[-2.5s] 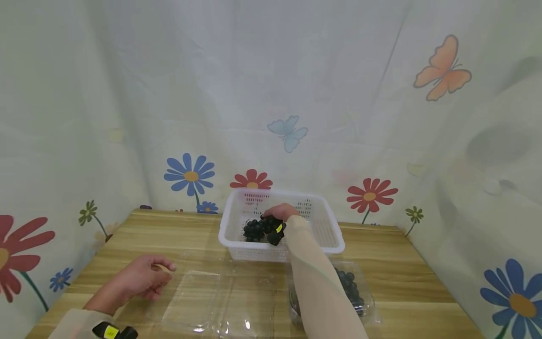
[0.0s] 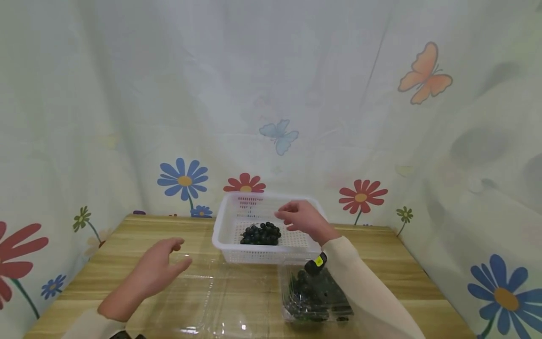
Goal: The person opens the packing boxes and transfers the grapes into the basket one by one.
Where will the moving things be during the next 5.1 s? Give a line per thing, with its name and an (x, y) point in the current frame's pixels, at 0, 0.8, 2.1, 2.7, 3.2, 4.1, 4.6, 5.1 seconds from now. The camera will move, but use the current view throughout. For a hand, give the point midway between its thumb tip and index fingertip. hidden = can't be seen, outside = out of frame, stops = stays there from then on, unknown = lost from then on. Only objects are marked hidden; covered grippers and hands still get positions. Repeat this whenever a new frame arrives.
left hand: (185, 249) (235, 260) (274, 288) stops
right hand: (271, 214) (289, 245) (304, 300) (303, 301) (296, 300) stops

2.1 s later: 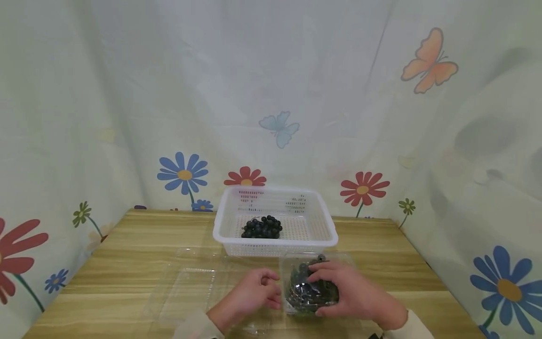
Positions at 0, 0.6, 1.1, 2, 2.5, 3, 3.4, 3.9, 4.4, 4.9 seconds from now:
right hand: (305, 294) (305, 295) (298, 293) (296, 294) (296, 293) (295, 293) (296, 290) (294, 286) (313, 286) (330, 288)

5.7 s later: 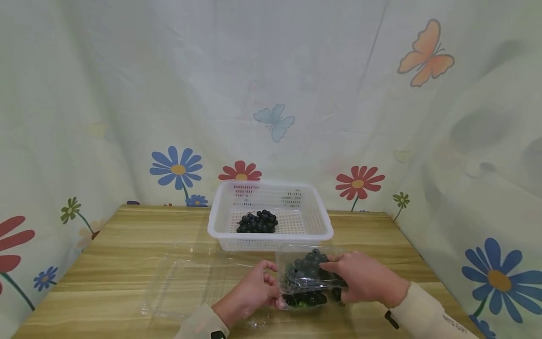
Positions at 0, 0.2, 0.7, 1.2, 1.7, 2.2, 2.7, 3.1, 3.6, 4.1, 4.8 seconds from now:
clear plastic clamshell box: (315, 277) (316, 278) (316, 277) (320, 282) (323, 284) (327, 285) (335, 283) (339, 286) (339, 293) stops
large bunch of dark grapes with a green leaf: (313, 281) (313, 281) (313, 281) (322, 291) (323, 297) (319, 303) (315, 303) (311, 301) (308, 300) stops
left hand: (276, 279) (276, 279) (275, 279) (274, 282) (271, 282) (269, 278) (270, 269) (271, 263) (271, 256) (262, 270) (273, 296)
right hand: (326, 276) (328, 275) (329, 269) (331, 265) (341, 259) (357, 252) (372, 252) (381, 262) (382, 276) (382, 279) (382, 286)

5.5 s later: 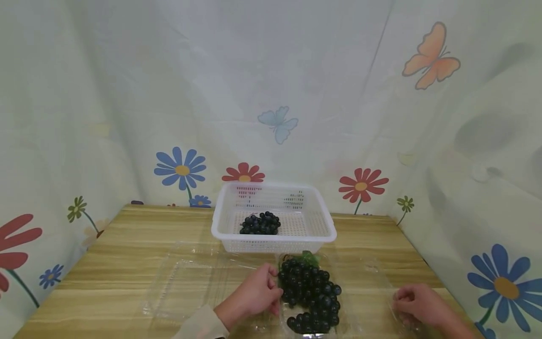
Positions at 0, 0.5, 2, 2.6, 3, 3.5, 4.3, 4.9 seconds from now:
right hand: (384, 301) (383, 301) (310, 262) (300, 269) (297, 273) (295, 276) stops

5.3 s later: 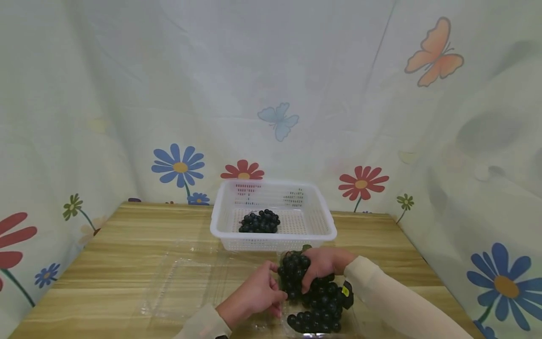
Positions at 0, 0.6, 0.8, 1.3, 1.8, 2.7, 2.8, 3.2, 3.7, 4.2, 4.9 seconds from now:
large bunch of dark grapes with a green leaf: (316, 290) (316, 285) (316, 284) (318, 281) (320, 278) (323, 257) (322, 255) (322, 246) (324, 233) (324, 220) (323, 201)
right hand: (293, 277) (293, 265) (292, 260) (295, 262) (298, 256) (303, 233) (303, 232) (305, 223) (308, 210) (311, 199) (309, 186)

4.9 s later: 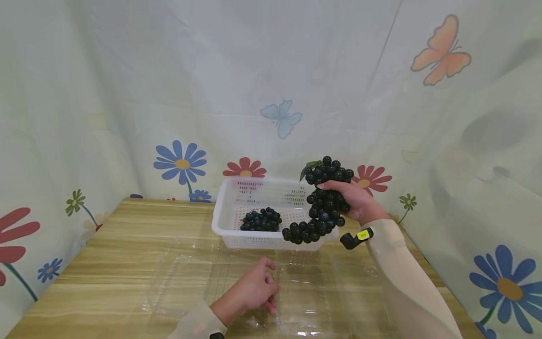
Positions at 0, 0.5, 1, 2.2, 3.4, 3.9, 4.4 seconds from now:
large bunch of dark grapes with a green leaf: (325, 201) (323, 192) (316, 194) (305, 202) (301, 208) (300, 211) (297, 214)
right hand: (311, 185) (311, 178) (303, 179) (296, 187) (294, 197) (291, 205) (289, 207)

